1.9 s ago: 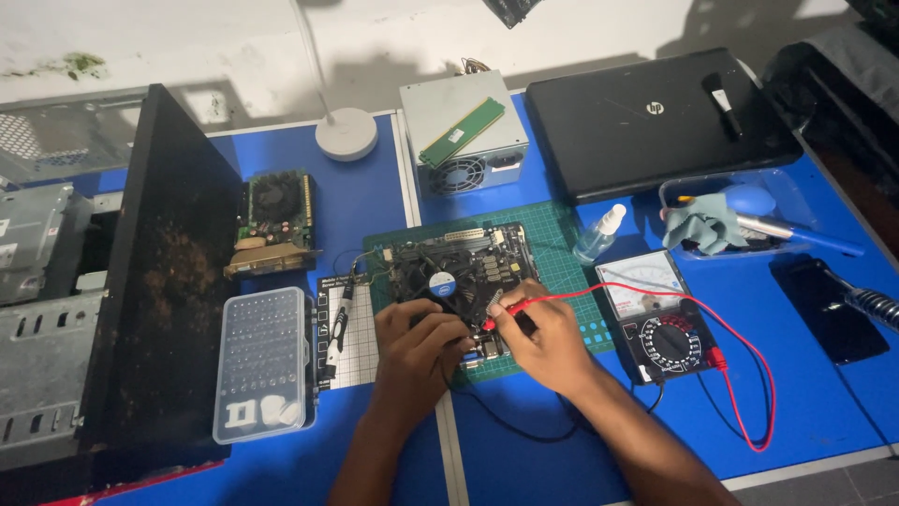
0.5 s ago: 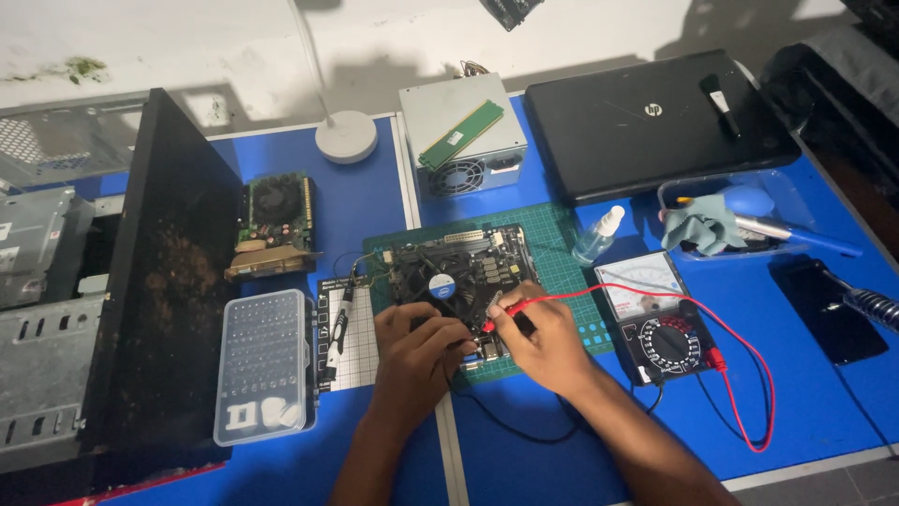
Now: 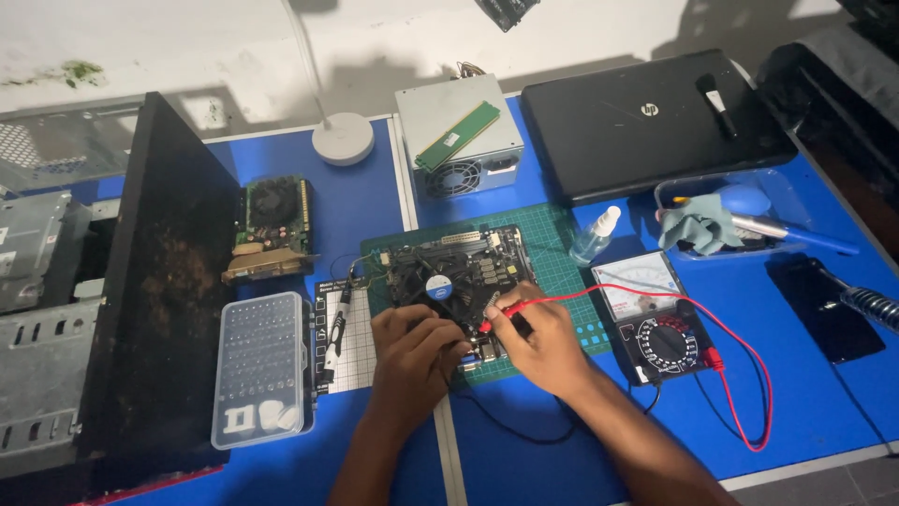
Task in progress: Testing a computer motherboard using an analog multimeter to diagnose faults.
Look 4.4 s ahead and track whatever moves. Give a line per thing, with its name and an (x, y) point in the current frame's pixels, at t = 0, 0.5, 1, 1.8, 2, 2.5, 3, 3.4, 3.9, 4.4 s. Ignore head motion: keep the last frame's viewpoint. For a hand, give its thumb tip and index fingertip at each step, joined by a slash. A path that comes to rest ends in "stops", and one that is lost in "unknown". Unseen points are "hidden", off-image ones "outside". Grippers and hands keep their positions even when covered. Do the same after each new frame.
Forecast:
red multimeter probe: (503, 315) (502, 315) (503, 316) (495, 330) (493, 330) (488, 334) (489, 324) stops
black multimeter probe: (441, 358) (442, 357) (441, 358) (419, 357) (420, 357) (423, 360) (426, 364) stops
left hand: (469, 345)/(462, 344) (469, 343)/(462, 342) (469, 345)/(462, 341) (444, 341)/(438, 345) (448, 343)/(442, 344) (448, 343)/(442, 341) (457, 348)/(447, 350) stops
right hand: (491, 310)/(498, 320) (490, 312)/(495, 317) (490, 312)/(495, 321) (478, 325)/(485, 341) (476, 325)/(487, 346) (472, 333)/(482, 334) (479, 322)/(486, 327) (478, 324)/(485, 327) (477, 322)/(484, 328) (477, 320)/(491, 340)

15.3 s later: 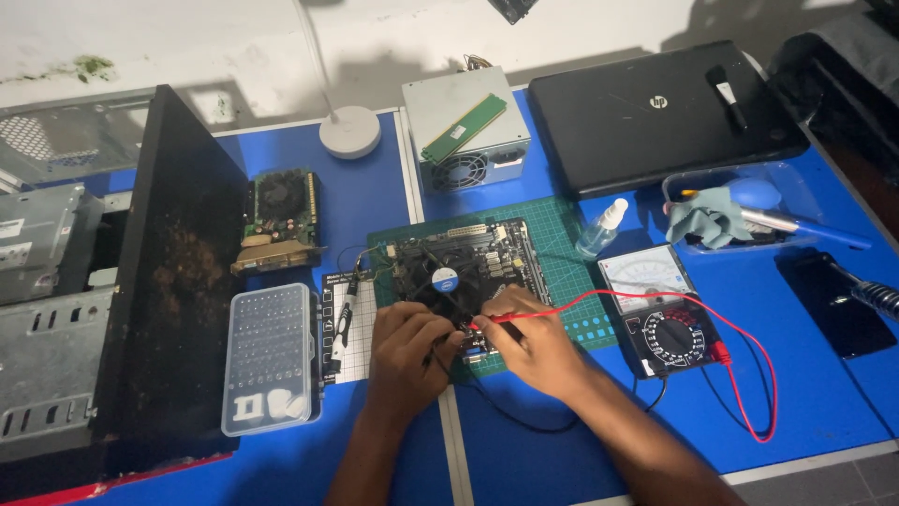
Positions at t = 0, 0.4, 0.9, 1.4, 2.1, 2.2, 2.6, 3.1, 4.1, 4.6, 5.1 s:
right hand: (478, 321)/(486, 326) (477, 321)/(487, 329) (477, 322)/(487, 330) (478, 322)/(486, 325) (477, 321)/(487, 329) (477, 323)/(487, 328) (477, 324)/(487, 330) (477, 323)/(487, 331) (489, 308)/(494, 308) (483, 313)/(488, 312) (484, 314)/(489, 316)

